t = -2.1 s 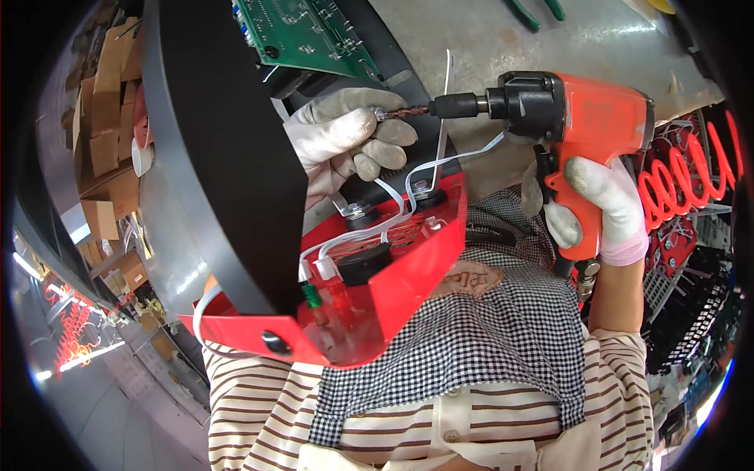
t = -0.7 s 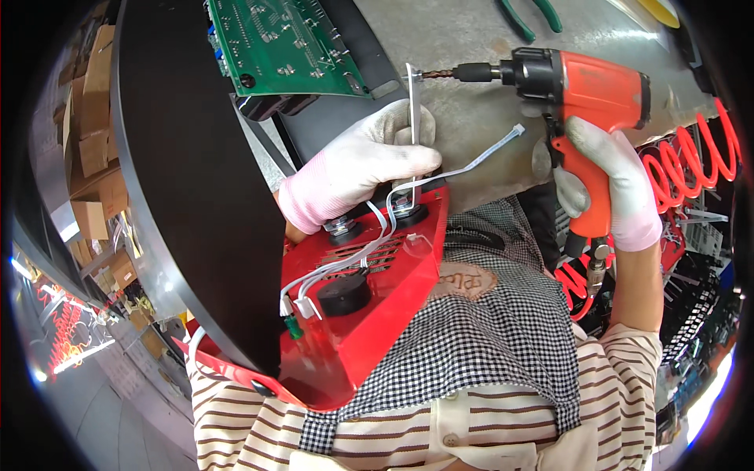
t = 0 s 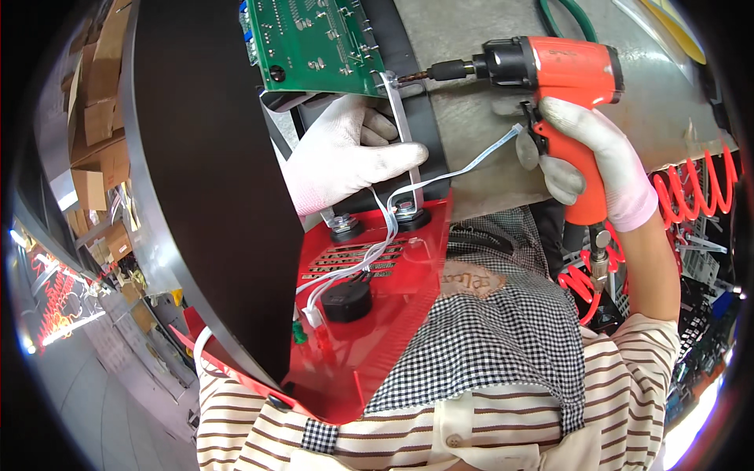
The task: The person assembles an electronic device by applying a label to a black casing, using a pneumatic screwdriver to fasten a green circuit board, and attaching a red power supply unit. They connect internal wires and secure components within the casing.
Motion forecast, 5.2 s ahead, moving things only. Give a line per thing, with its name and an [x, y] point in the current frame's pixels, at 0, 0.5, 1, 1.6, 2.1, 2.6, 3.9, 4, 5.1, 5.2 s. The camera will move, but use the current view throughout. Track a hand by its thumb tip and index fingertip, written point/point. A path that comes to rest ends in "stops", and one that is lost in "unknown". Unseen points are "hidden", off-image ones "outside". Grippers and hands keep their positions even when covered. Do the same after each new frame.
orange pneumatic screwdriver: [565, 80] [555, 64] [544, 68] [596, 68] [600, 75] hidden [523, 57] [522, 56] [547, 78] [545, 74]
black casing with red panel and circuit board: [277, 165] [293, 166] [323, 160] [387, 48] [387, 48] [387, 48] [466, 105] [467, 105] [320, 107] [317, 100]
red coiled air hose: [695, 188] [695, 153] [700, 191] hidden hidden hidden hidden hidden [693, 179] [690, 176]
left hand: [418, 154]/[391, 111] [424, 156]/[404, 102] [420, 148]/[396, 100] [177, 58]/[182, 43] outside outside [387, 83]/[396, 74] [387, 84]/[395, 75] [378, 90]/[385, 76] [380, 88]/[384, 74]
right hand: [555, 99]/[546, 131] [551, 85]/[513, 106] [529, 92]/[509, 114] [554, 97]/[536, 101] [555, 105]/[535, 103] [557, 98]/[533, 97] [566, 90]/[541, 95] [565, 88]/[542, 92] [528, 101]/[521, 117] [530, 95]/[515, 114]

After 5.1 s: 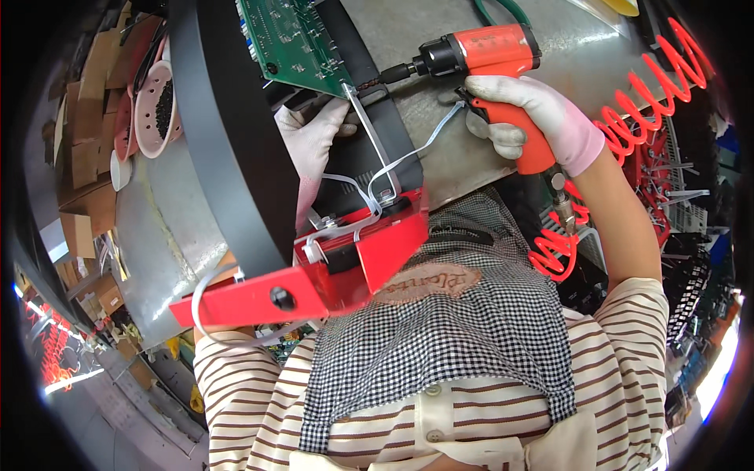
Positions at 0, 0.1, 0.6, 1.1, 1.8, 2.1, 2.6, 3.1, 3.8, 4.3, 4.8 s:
orange pneumatic screwdriver: [489, 59] [488, 57] [539, 27] [603, 46] [595, 31] [595, 33] [596, 30] [653, 80] [626, 215] [602, 95] [622, 101]
black casing with red panel and circuit board: [295, 130] [291, 124] [291, 99] [340, 60] [303, 120] stops
red coiled air hose: [642, 104] [641, 106] [650, 79] [681, 92] [679, 90] [677, 89] [681, 87] [548, 214] [460, 323] [476, 285] [524, 201]
long flat metal strip: hidden hidden hidden [168, 162] [166, 121] [166, 121] [166, 121] [166, 121] [166, 121] [170, 88] [171, 166]
small black screw: hidden hidden hidden hidden hidden hidden hidden hidden [219, 270] [297, 79] hidden
left hand: [345, 101]/[349, 89] [347, 99]/[349, 88] [210, 282]/[230, 210] [327, 293]/[292, 252] [128, 115]/[143, 102] [194, 83]/[189, 78] [129, 106]/[133, 102] [103, 223]/[129, 206] [215, 301]/[216, 236] [162, 103]/[153, 110] [194, 88]/[181, 96]
right hand: [477, 81]/[475, 99] [479, 79]/[470, 100] [517, 26]/[508, 40] [601, 34]/[586, 41] [608, 42]/[569, 24] [608, 44]/[576, 32] [606, 34]/[591, 44] [651, 102]/[584, 52] [536, 321]/[498, 154] [579, 166]/[493, 84] [658, 43]/[578, 11]

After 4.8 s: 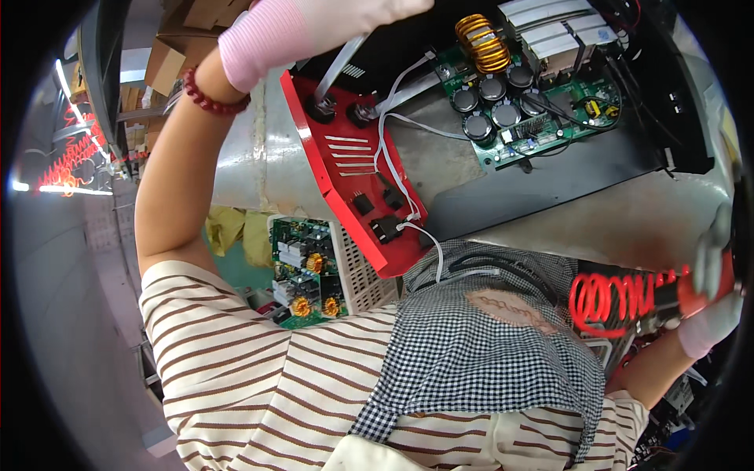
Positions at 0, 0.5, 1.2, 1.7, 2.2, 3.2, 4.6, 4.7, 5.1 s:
orange pneumatic screwdriver: [713, 283] hidden hidden hidden hidden hidden [680, 276] stops
red coiled air hose: [613, 300] [636, 305] [680, 315] [734, 258] hidden hidden hidden hidden hidden
long flat metal strip: [344, 57] [494, 31] [494, 23] [490, 27] [488, 31] [495, 21] [456, 31] stops
small black screw: hidden hidden [586, 2] outside [526, 1] [531, 11] hidden hidden hidden
left hand: [428, 5]/[396, 1] [461, 53]/[437, 37] [471, 41]/[445, 35] [477, 45]/[451, 40] [479, 47]/[454, 40] [485, 38]/[465, 27] [511, 111]/[498, 125] [513, 111]/[499, 130] [510, 98]/[499, 121]

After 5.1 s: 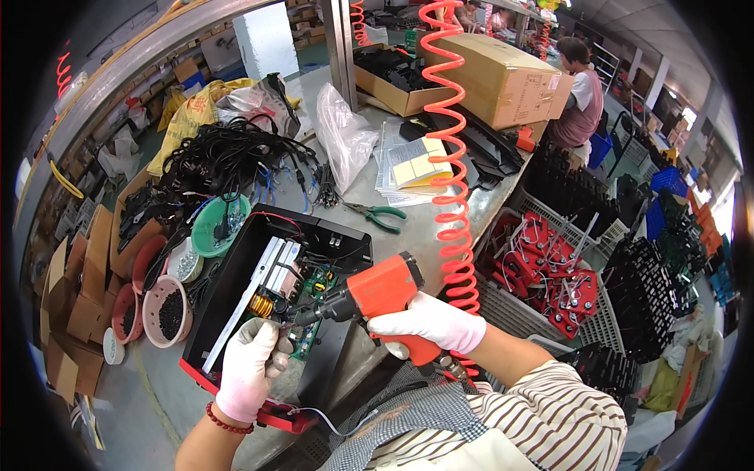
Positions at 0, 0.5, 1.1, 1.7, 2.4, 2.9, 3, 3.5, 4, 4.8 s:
orange pneumatic screwdriver: [378, 292] [254, 331] [222, 275] [222, 263] [216, 284] [235, 266] [236, 255] [224, 263] [223, 266] [380, 194]
red coiled air hose: [451, 212] [377, 242] [285, 299] [254, 259] [251, 287] [256, 283] [248, 280] [245, 293] [257, 260] [455, 297]
small black screw: [282, 326] [271, 303] [258, 272] [253, 277] [251, 279] [252, 280] [252, 280] [252, 280] [252, 280] hidden
left hand: [269, 321]/[276, 332] [266, 317]/[283, 330] [238, 342]/[225, 330] [239, 346]/[228, 332] [237, 340]/[227, 329] [234, 338]/[226, 330] [234, 338]/[227, 330] [234, 339]/[226, 328] [235, 339]/[227, 328] [224, 328]/[225, 317]
right hand: [373, 324]/[367, 321] [362, 305]/[368, 307] [279, 239]/[304, 237] [255, 240]/[285, 222] [252, 255]/[290, 231] [252, 242]/[282, 223] [244, 239]/[272, 224] [240, 246]/[264, 234] [261, 242]/[291, 221] [411, 180]/[407, 187]

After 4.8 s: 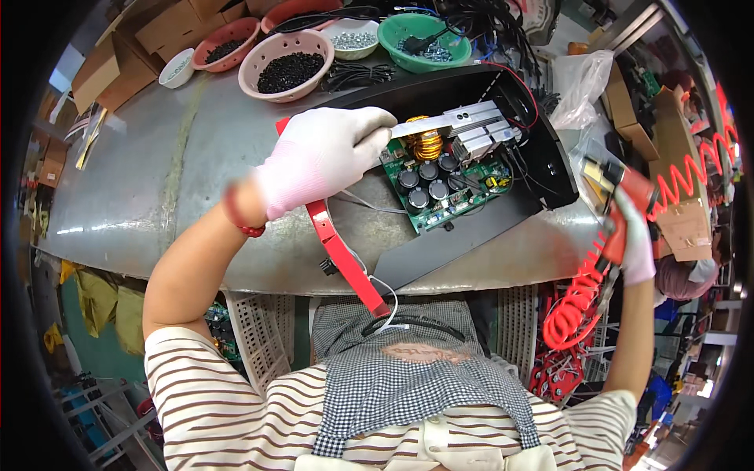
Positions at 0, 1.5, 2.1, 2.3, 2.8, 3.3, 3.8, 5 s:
orange pneumatic screwdriver: [630, 191] [585, 203] stops
black casing with red panel and circuit board: [430, 177] [431, 185] [452, 191] [429, 196] [381, 245] [365, 254] [344, 259] [483, 218]
red coiled air hose: [577, 306] [635, 246] stops
long flat metal strip: [406, 128] [390, 125] [411, 164] [392, 184] hidden hidden hidden hidden
left hand: [380, 130]/[384, 120] [325, 108]/[303, 107] [335, 226]/[340, 213] [345, 227]/[345, 215] [392, 209]/[393, 188] [381, 208]/[391, 190] [362, 198]/[384, 184] [452, 29]/[462, 18]
right hand: [617, 191]/[605, 188] [538, 191]/[541, 188] [578, 60]/[574, 48] [541, 149]/[536, 132] [441, 265]/[450, 244] [437, 272]/[447, 238] [413, 275]/[433, 244] [457, 316]/[462, 292]

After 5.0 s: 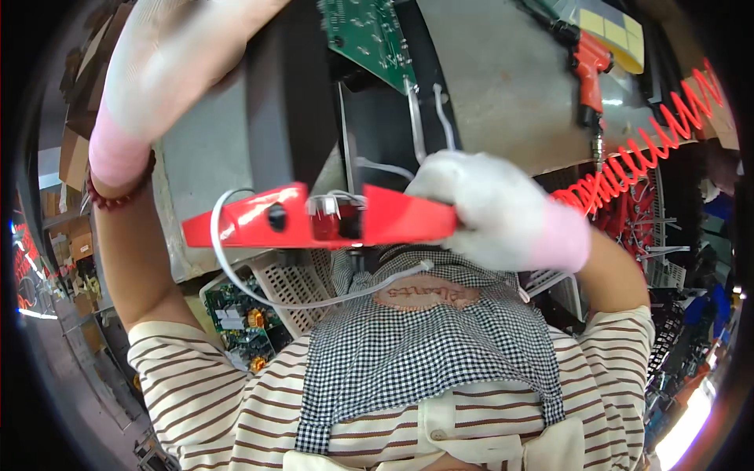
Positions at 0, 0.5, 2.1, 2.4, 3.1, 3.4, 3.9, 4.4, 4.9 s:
black casing with red panel and circuit board: [342, 112] [398, 103] [396, 133] [401, 129] [387, 127] [401, 114] [393, 118] [389, 122] [364, 90]
small silver screw: hidden [432, 49] hidden [427, 49] [424, 43] [426, 35] [422, 46] [424, 34] hidden
left hand: outside [339, 110]/[378, 52] [443, 60]/outside [208, 107]/[186, 81] [203, 144]/[198, 116] [231, 96]/[251, 48] [270, 240]/[219, 197] [279, 227]/[278, 211] [214, 191]/[203, 170]
right hand: [430, 232]/[418, 203] [543, 176]/[529, 159] [521, 38]/[507, 24] [578, 118]/[576, 85] [566, 56]/[531, 43] outside/[519, 8] [562, 108]/[542, 90] [599, 144]/[570, 105] [634, 55]/[580, 22]

